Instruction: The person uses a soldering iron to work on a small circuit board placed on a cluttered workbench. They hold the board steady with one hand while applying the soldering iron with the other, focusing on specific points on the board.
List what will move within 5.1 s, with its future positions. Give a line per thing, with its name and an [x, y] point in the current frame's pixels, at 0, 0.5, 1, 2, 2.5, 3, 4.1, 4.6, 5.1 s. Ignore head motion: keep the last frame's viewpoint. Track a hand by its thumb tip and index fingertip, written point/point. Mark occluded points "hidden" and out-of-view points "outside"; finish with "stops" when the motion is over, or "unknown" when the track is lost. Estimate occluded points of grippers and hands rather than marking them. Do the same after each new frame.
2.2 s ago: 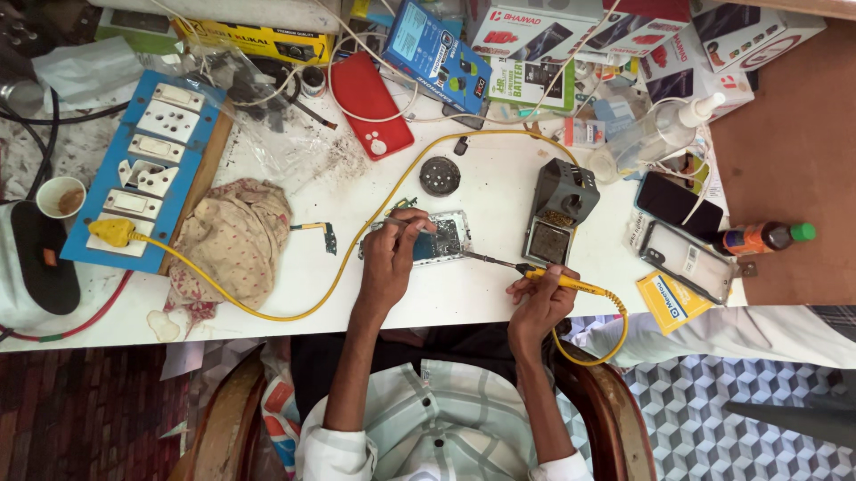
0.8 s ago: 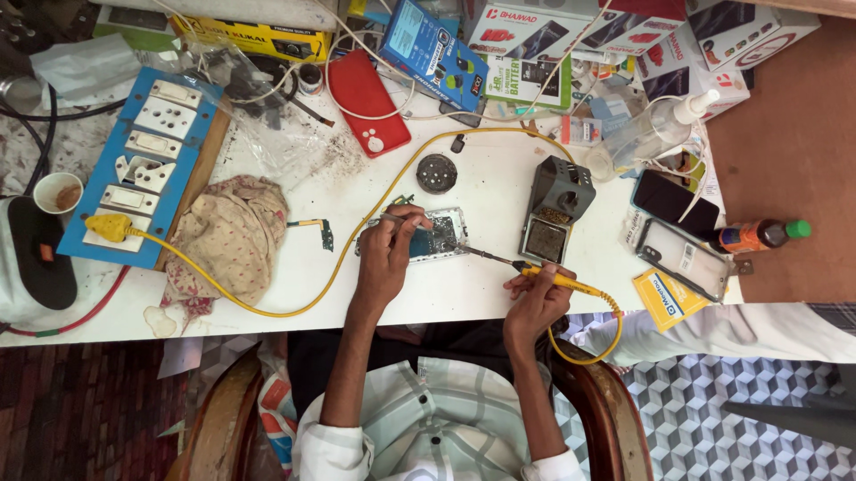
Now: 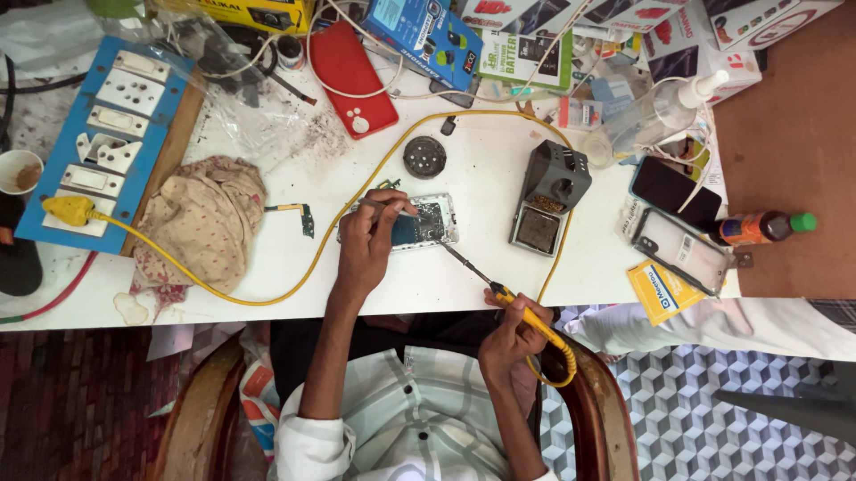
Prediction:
yellow soldering iron: [508, 298] [533, 251] [534, 258] [530, 261] [526, 258] [524, 256] [525, 254] [522, 252] [528, 260]
right hand: [521, 301]/[523, 302] [554, 241]/[538, 247] [564, 250]/[541, 257] [558, 249]/[539, 261] [550, 245]/[533, 259] [548, 244]/[532, 255] [549, 243]/[533, 251] [544, 237]/[530, 252] [555, 247]/[539, 256]

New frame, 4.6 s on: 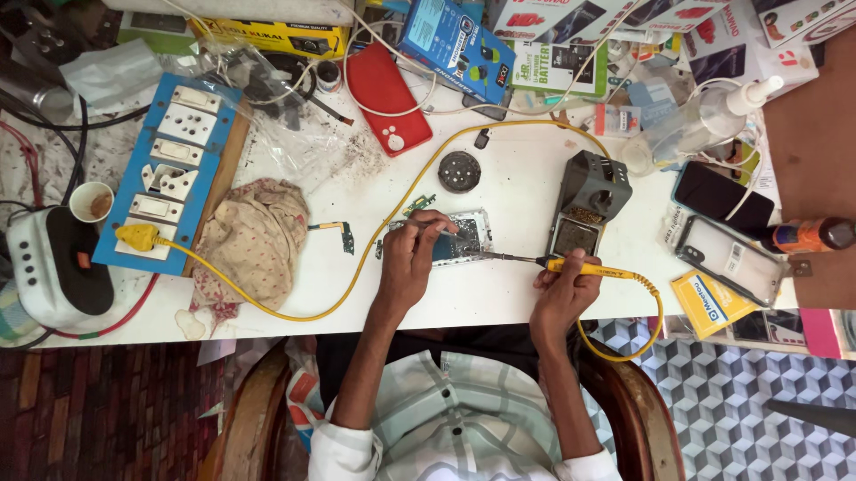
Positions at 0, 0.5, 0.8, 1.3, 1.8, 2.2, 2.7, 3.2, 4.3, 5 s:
right hand: [582, 251]/[567, 265] [594, 260]/[576, 269] [595, 261]/[578, 270] [591, 261]/[575, 267] [597, 265]/[579, 271] [599, 266]/[582, 272] [597, 264]/[579, 272] [597, 266]/[583, 267] [601, 264]/[581, 271] [594, 261]/[578, 266]

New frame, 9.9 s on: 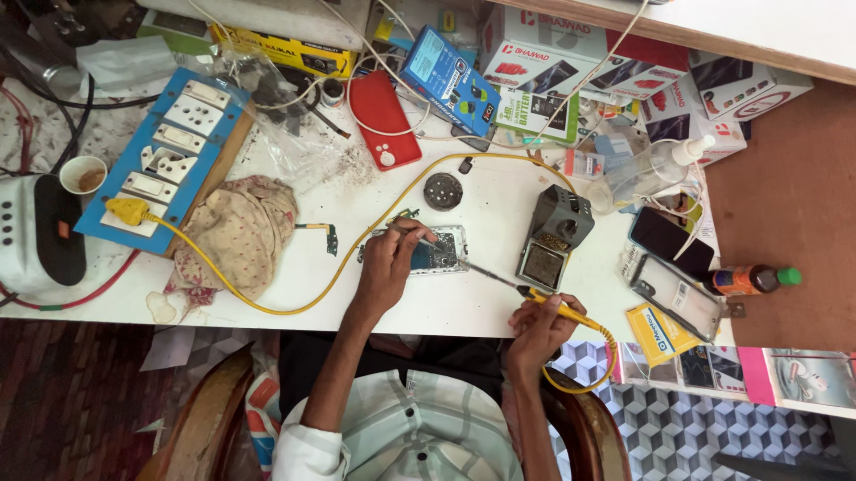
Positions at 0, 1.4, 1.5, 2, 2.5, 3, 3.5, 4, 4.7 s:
yellow soldering iron: [538, 295] [576, 304] [569, 307] [536, 291] [534, 293] [538, 293] stops
right hand: [557, 296]/[555, 297] [604, 314]/[590, 304] [597, 310]/[584, 303] [557, 290]/[551, 289] [557, 288]/[553, 290] [561, 288]/[553, 292] [573, 286]/[561, 287] [573, 286]/[556, 290] [574, 288]/[553, 292]

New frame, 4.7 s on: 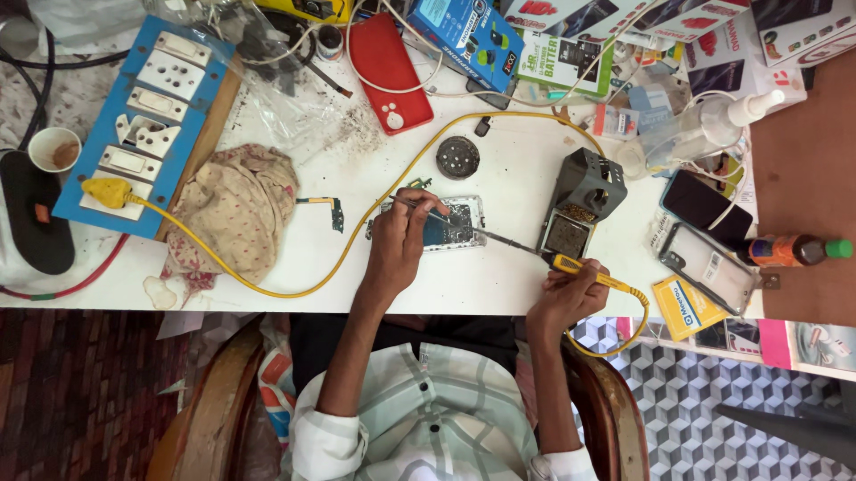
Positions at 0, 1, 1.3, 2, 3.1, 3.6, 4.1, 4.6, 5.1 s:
yellow soldering iron: [563, 263] [565, 254] [563, 252] [561, 254] [551, 263] [555, 267] [555, 267] [586, 268] [575, 254]
right hand: [599, 262]/[575, 265] [600, 252]/[576, 253] [597, 253]/[575, 255] [596, 255]/[575, 255] [589, 259]/[572, 262] [592, 264]/[578, 267] [593, 265]/[574, 269] [623, 277]/[593, 265] [607, 259]/[582, 250]

